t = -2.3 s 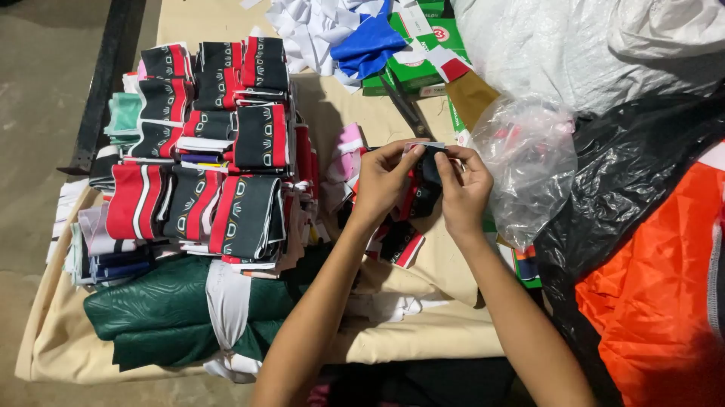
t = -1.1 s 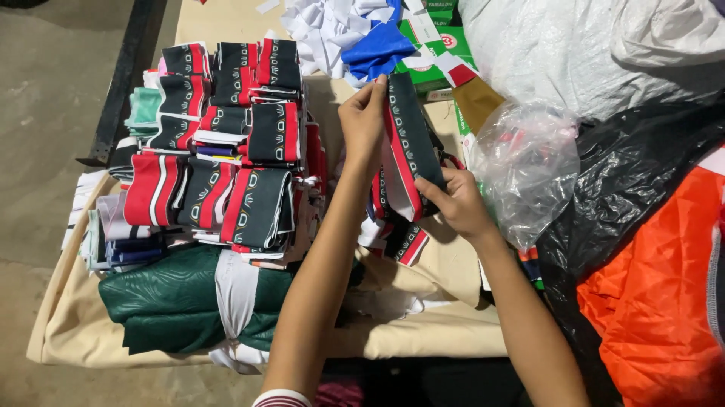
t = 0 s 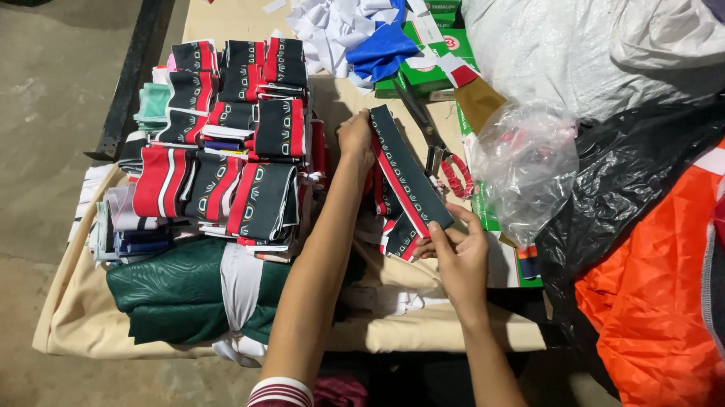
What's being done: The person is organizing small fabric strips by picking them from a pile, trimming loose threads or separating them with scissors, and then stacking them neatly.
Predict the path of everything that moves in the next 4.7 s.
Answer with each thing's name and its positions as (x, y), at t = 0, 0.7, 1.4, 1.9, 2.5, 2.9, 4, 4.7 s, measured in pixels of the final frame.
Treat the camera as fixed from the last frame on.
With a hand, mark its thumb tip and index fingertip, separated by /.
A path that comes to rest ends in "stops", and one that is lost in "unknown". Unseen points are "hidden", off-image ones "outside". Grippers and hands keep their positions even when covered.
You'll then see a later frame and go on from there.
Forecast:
black and red patterned fabric strip: (408, 172) (413, 146) (416, 142) (406, 124) (423, 160) (429, 163) (311, 167) (185, 123)
left hand: (375, 106)/(368, 113) (405, 131)/(409, 128) (408, 134)/(416, 126) (390, 89)/(397, 91) (418, 147)/(428, 143) (428, 159)/(436, 149) (289, 188)/(264, 154) (170, 135)/(168, 137)
right hand: (433, 224)/(447, 205) (409, 133)/(425, 129) (415, 139)/(429, 132) (410, 146)/(407, 161) (428, 151)/(422, 165) (434, 145)/(426, 157) (311, 157)/(318, 163) (163, 117)/(162, 106)

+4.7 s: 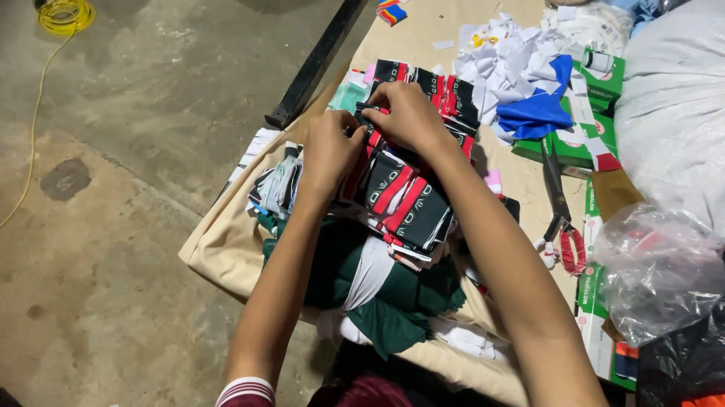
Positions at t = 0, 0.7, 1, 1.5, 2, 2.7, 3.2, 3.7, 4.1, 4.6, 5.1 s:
black and red strip with white ends: hidden hidden hidden (522, 225) (560, 217) (577, 216) (590, 223) (567, 233) (561, 229) (542, 224) (544, 212)
pink and white fabric strip: (492, 182) (492, 182) (492, 182) (492, 182) (521, 192) (553, 191) (536, 196) hidden hidden hidden (575, 185)
navy and orange fabric strip: hidden hidden hidden hidden hidden hidden hidden (586, 193) (577, 190) (565, 193) (565, 193)
left hand: (365, 127)/(361, 128) (369, 139)/(370, 133) (373, 139)/(371, 129) (507, 256)/(507, 230) (529, 198)/(535, 176) (540, 160)/(557, 161) (537, 226)/(549, 187) (536, 176)/(533, 199) (531, 201)/(524, 160) (518, 210)/(528, 205) (516, 225)/(525, 216)
right hand: (369, 111)/(369, 102) (372, 132)/(371, 126) (383, 135)/(379, 121) (522, 253)/(522, 222) (575, 222)/(570, 221) (594, 224)/(583, 227) (608, 224)/(612, 233) (547, 228)/(570, 213) (590, 226)/(572, 228) (542, 233)/(559, 215) (551, 228)/(552, 230)

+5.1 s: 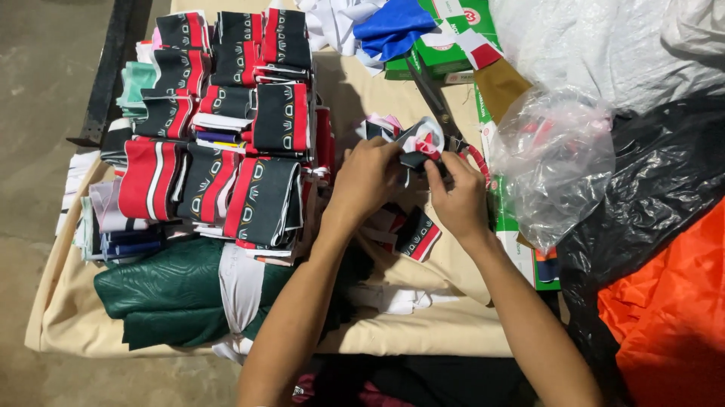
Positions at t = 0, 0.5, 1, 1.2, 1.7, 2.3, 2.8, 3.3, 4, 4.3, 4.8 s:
black and red strip with white ends: (419, 147) (433, 150) (436, 154) (432, 154) (428, 160) (424, 164) (432, 174) (426, 163) (420, 144) (413, 133) (409, 135)
left hand: (395, 171)/(403, 157) (391, 123)/(398, 147) (427, 160)/(432, 143) (411, 149)/(413, 145) (432, 148)/(437, 154) (413, 140)/(402, 115) (428, 153)/(418, 159) (431, 159)/(428, 196) (412, 125)/(416, 91) (398, 123)/(383, 75) (416, 131)/(402, 84)
right hand: (429, 163)/(433, 164) (462, 147)/(453, 171) (448, 159)/(449, 156) (446, 157)/(451, 154) (426, 178)/(432, 187) (456, 163)/(453, 182) (459, 168)/(444, 178) (445, 161)/(452, 160) (432, 171)/(438, 170) (446, 160)/(448, 156) (424, 168)/(431, 168)

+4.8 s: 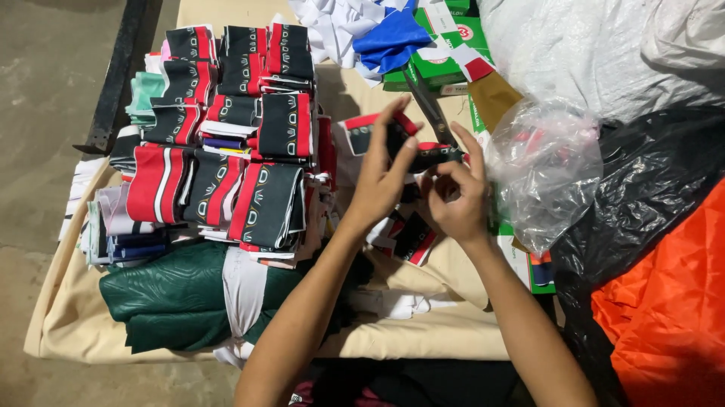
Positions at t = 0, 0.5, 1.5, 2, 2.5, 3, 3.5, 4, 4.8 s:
black and red strip with white ends: (408, 145) (426, 146) (428, 144) (426, 168) (425, 176) (441, 178) (448, 172) (429, 172) (419, 160)
left hand: (414, 140)/(400, 96) (424, 145)/(415, 94) (402, 153)/(406, 140) (414, 147)/(398, 152) (424, 151)/(416, 153) (440, 194)/(423, 152) (416, 175)/(411, 168) (383, 146)/(377, 110) (340, 126)/(374, 121)
right hand: (422, 176)/(429, 176) (442, 167)/(442, 171) (459, 157)/(463, 158) (459, 163)/(464, 161) (430, 186)/(437, 182) (488, 155)/(488, 152) (520, 167)/(527, 165) (480, 159)/(480, 155) (482, 152)/(479, 152)

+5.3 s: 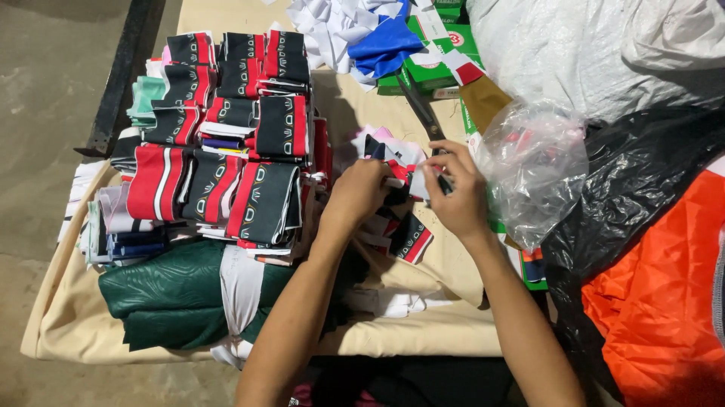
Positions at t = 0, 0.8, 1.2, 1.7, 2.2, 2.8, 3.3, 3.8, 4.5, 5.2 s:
black and red strip with white ends: (408, 177) (425, 169) (408, 172) (431, 177) (423, 168) (421, 152) (415, 146) (390, 148) (395, 158) (422, 185)
black and red patterned fabric strip: (385, 209) (389, 248) stops
left hand: (384, 191)/(393, 180) (409, 169)/(417, 154) (374, 136)/(389, 163) (419, 153)/(425, 184) (413, 140)/(429, 135) (344, 72)/(358, 97) (340, 103)/(347, 102) (338, 103)/(350, 92) (351, 112)/(366, 125) (350, 114)/(363, 111)
right hand: (425, 167)/(426, 164) (458, 151)/(454, 151) (448, 158)/(446, 156) (444, 157)/(443, 157) (432, 166)/(438, 164) (493, 181)/(463, 182) (476, 180)/(489, 179) (432, 158)/(432, 158) (447, 161)/(438, 159) (471, 222)/(469, 241)

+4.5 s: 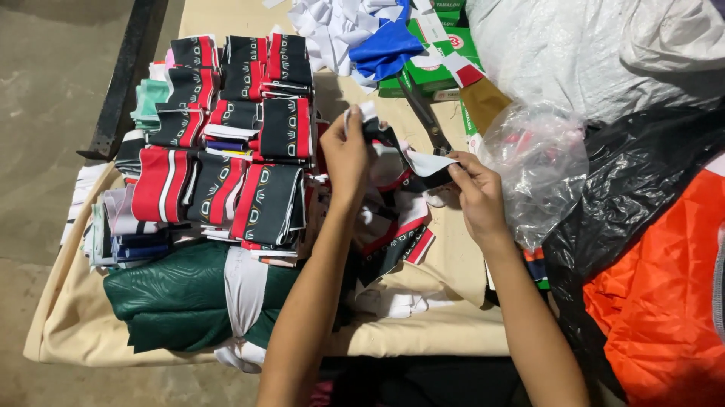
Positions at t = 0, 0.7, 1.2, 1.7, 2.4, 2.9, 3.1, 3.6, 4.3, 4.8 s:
black and red strip with white ends: (399, 161) (425, 187) (424, 186) (414, 200) (418, 154) (431, 167) (429, 169) (454, 158) (427, 187) (418, 186)
left hand: (354, 115)/(370, 127) (353, 116)/(365, 113) (352, 115)/(359, 110) (369, 120)/(378, 119) (421, 134)/(426, 127) (439, 159)/(444, 129) (405, 151)/(446, 127) (424, 142)/(464, 173) (412, 138)/(432, 129) (386, 128)/(417, 123)
right hand: (450, 163)/(441, 161) (475, 223)/(473, 242) (482, 232)/(485, 244) (474, 223)/(466, 240) (430, 138)/(420, 153) (437, 133)/(426, 149) (431, 134)/(427, 147) (498, 143)/(487, 151) (452, 217)/(440, 223) (443, 223)/(431, 229)

